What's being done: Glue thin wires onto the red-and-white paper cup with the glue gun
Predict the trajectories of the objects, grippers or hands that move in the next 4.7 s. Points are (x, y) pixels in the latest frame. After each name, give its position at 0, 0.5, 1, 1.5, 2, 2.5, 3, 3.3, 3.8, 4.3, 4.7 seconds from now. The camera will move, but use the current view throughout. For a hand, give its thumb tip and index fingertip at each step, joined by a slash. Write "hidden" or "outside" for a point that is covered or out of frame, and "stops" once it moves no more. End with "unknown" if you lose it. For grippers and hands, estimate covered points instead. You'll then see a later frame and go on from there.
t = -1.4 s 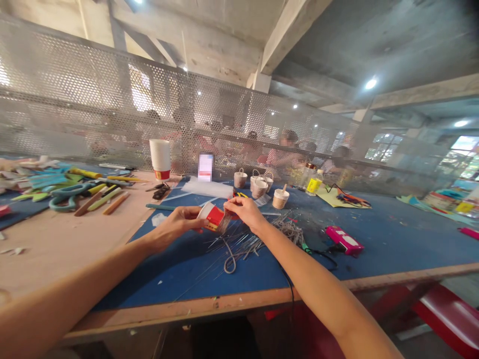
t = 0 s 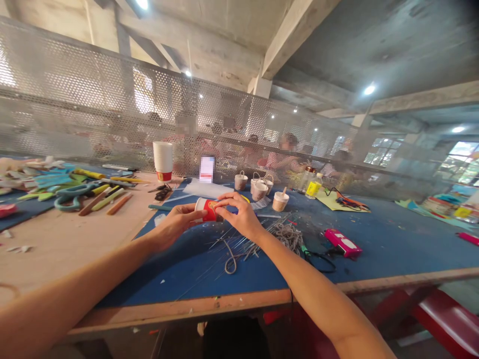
red-and-white paper cup: (208, 209) (206, 207) (203, 205) (202, 203) stops
blue hot glue gun: (233, 209) (233, 209) (245, 217) (250, 191) (236, 197) (234, 203) (233, 208) stops
left hand: (209, 211)/(213, 211) (204, 206)/(206, 205) (200, 205)/(204, 201) (199, 203)/(201, 200) (202, 204)/(204, 201) stops
right hand: (217, 209)/(215, 210) (239, 203)/(239, 206) (245, 222)/(258, 229) (250, 202)/(249, 204) (231, 207)/(231, 207) unknown

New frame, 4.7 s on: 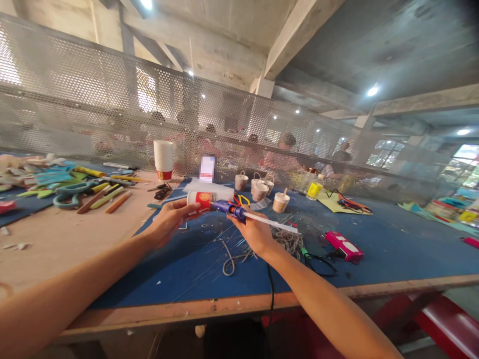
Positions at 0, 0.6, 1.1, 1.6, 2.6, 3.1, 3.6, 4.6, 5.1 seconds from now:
red-and-white paper cup: (201, 200) (201, 201) (200, 201) (200, 201) (197, 201) (198, 201) (199, 202) (208, 212) (212, 214)
blue hot glue gun: (231, 209) (231, 211) (230, 212) (230, 213) (233, 211) (248, 209) hidden hidden hidden
left hand: (202, 204)/(205, 201) (202, 203)/(205, 201) (201, 204)/(204, 201) (202, 202)/(203, 200) (197, 201)/(199, 197) (194, 200)/(199, 195) (199, 205)/(201, 201) (209, 212)/(213, 210) (210, 214)/(213, 214)
right hand: (229, 216)/(235, 215) (229, 218)/(236, 217) (229, 220)/(236, 218) (229, 220)/(236, 219) (230, 217)/(236, 216) (246, 212)/(250, 222) (235, 212)/(234, 205) (217, 205)/(216, 208) (219, 202)/(221, 206)

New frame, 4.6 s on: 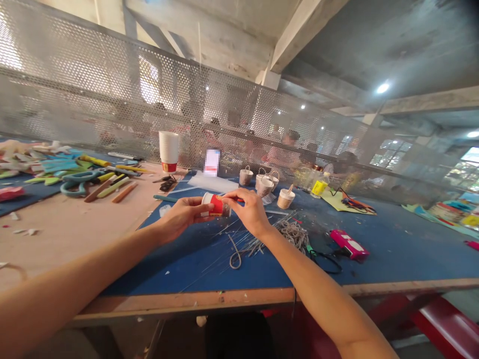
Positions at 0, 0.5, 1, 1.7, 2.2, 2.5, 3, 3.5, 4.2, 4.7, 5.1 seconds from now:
left hand: (216, 206)/(219, 204) (218, 208)/(220, 207) (219, 209)/(221, 208) (221, 209)/(222, 208) (221, 209)/(223, 208) (220, 211)/(223, 209) (221, 214)/(225, 211) (220, 214)/(224, 211) (211, 202)/(213, 199) (208, 195)/(216, 196) (212, 201)/(215, 200)
right hand: (224, 198)/(223, 201) (226, 196)/(228, 200) (228, 194)/(230, 200) (230, 194)/(231, 200) (231, 195)/(232, 201) (230, 199)/(231, 202) (230, 202)/(231, 206) (229, 203)/(230, 206) (226, 206)/(228, 195) (227, 210)/(227, 190) (231, 207)/(229, 189)

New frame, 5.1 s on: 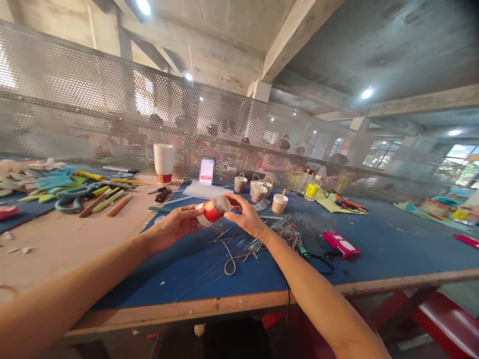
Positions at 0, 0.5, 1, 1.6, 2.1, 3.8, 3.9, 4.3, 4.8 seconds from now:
blue hot glue gun: (237, 209) (237, 209) (237, 209) (237, 209) hidden (248, 195) (248, 195) (246, 200) (241, 207)
right hand: (224, 214)/(223, 197) (221, 217)/(221, 196) (225, 207)/(220, 197) (219, 216)/(215, 217) (234, 203)/(229, 202) (242, 204)/(244, 207) (241, 205)/(243, 208) (239, 207)/(236, 209) (231, 216)/(234, 216)

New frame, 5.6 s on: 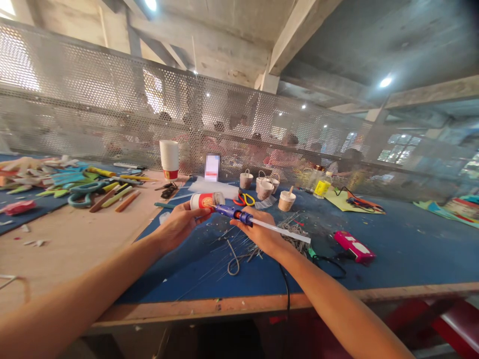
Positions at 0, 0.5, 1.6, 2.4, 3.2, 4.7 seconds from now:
blue hot glue gun: (237, 214) (236, 215) (237, 214) (238, 214) (238, 212) (258, 198)
right hand: (232, 222)/(240, 222) (232, 223)/(242, 222) (233, 222)/(243, 221) (234, 220)/(244, 220) (235, 220)/(244, 219) (254, 202)/(255, 210)

